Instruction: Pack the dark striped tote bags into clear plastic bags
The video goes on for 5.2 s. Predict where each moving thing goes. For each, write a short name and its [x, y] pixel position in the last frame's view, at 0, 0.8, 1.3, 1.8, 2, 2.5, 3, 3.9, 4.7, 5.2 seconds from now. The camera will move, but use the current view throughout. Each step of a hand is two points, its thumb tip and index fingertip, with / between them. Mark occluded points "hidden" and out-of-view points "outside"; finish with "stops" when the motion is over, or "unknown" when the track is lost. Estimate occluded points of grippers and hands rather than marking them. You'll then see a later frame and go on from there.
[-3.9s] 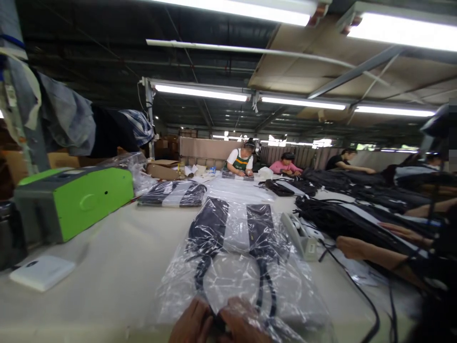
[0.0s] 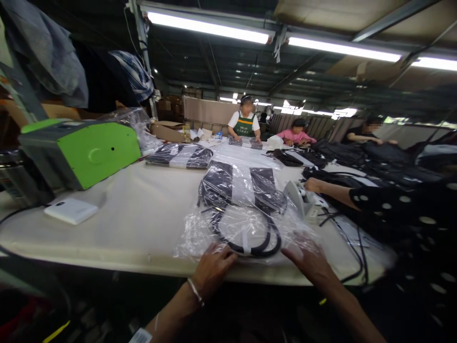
left hand: [232, 261]/[236, 258] [241, 252]/[242, 253] [237, 259]/[243, 247] [238, 251]/[241, 251] [230, 258]/[235, 243] [163, 259]/[164, 249] [207, 182]/[196, 185] [215, 188]/[212, 194] [196, 231]/[193, 234] [191, 262]/[188, 278]
right hand: [284, 251]/[286, 236] [252, 263]/[247, 266] [260, 252]/[249, 241] [247, 270]/[247, 274] [242, 253]/[236, 248] [226, 246]/[226, 227] [281, 206]/[289, 202] [259, 189]/[263, 184] [209, 204]/[212, 192] [205, 210]/[209, 196]

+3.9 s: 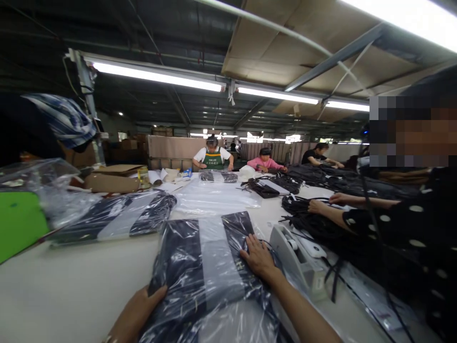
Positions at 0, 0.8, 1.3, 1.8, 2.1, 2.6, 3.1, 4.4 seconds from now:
dark striped tote bags in clear plastic bag: [220, 295] [225, 313] [220, 333] [219, 342] outside [225, 330] outside [218, 293]
left hand: [169, 280]/[168, 286] outside unknown
right hand: [241, 250]/[245, 238] [152, 334]/[162, 293] outside/[155, 308] outside unknown

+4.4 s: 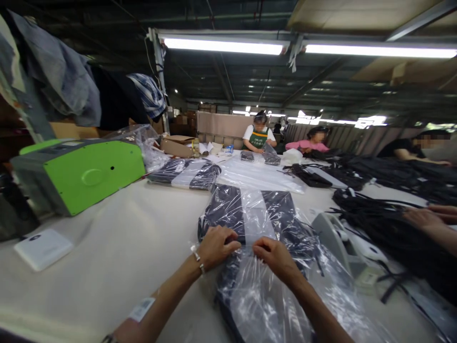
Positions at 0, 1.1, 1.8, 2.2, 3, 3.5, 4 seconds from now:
dark striped tote bags in clear plastic bag: [257, 243] [259, 249] [260, 250] [260, 246] [262, 247] [260, 251] [256, 257]
left hand: [237, 244]/[235, 240] [244, 240]/[241, 241] [244, 239]/[241, 242] [243, 239]/[241, 242] [247, 244]/[247, 233] unknown
right hand: [255, 248]/[254, 253] [345, 251]/[341, 249] [363, 242]/[361, 248] [355, 244]/[361, 256] [346, 241]/[329, 224] unknown

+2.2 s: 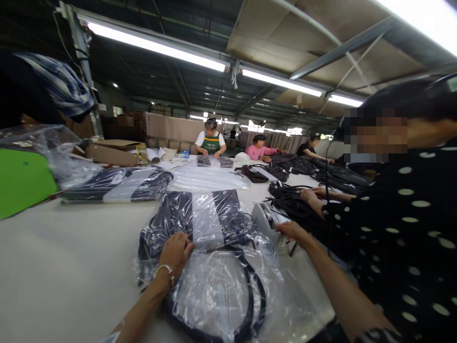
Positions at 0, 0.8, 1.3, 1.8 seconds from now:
dark striped tote bags in clear plastic bag: [207, 246] [206, 246] [200, 249] [192, 254]
left hand: [191, 244]/[188, 247] [191, 247]/[192, 237] unknown
right hand: [275, 223]/[279, 231] [272, 223]/[263, 213] unknown

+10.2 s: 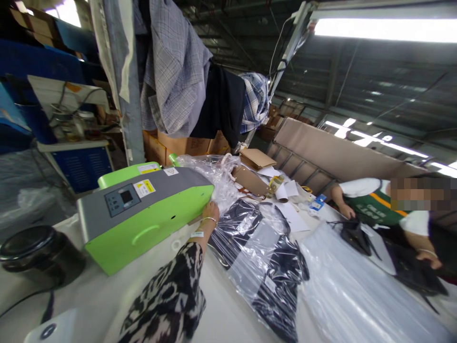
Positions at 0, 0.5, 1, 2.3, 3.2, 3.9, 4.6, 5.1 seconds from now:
clear tape rolls in plastic sleeve: [213, 202] [213, 211] outside hidden hidden hidden hidden hidden
left hand: [221, 211]/[218, 206] [221, 222]/[216, 214] outside unknown

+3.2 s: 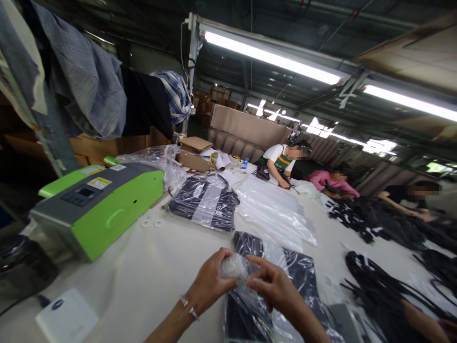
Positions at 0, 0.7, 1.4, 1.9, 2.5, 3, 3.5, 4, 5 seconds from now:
clear tape rolls in plastic sleeve: [233, 268] [237, 282] [242, 278] [249, 284] [252, 292] [252, 287] [253, 287] [249, 283] [247, 280]
left hand: [235, 282]/[236, 261] [242, 305]/[241, 276] [233, 290]/[240, 271] [251, 294]/[248, 277] [249, 306]/[256, 283] [253, 308]/[253, 277] [253, 306]/[253, 279] [255, 300]/[250, 278] [246, 292]/[252, 277]
right hand: [248, 279]/[246, 258] [270, 254]/[267, 254] [270, 278]/[269, 273] [264, 288]/[262, 295] [264, 293]/[262, 293] [265, 287]/[268, 290] [255, 303]/[256, 310] [252, 292]/[254, 300] [255, 284]/[249, 294]

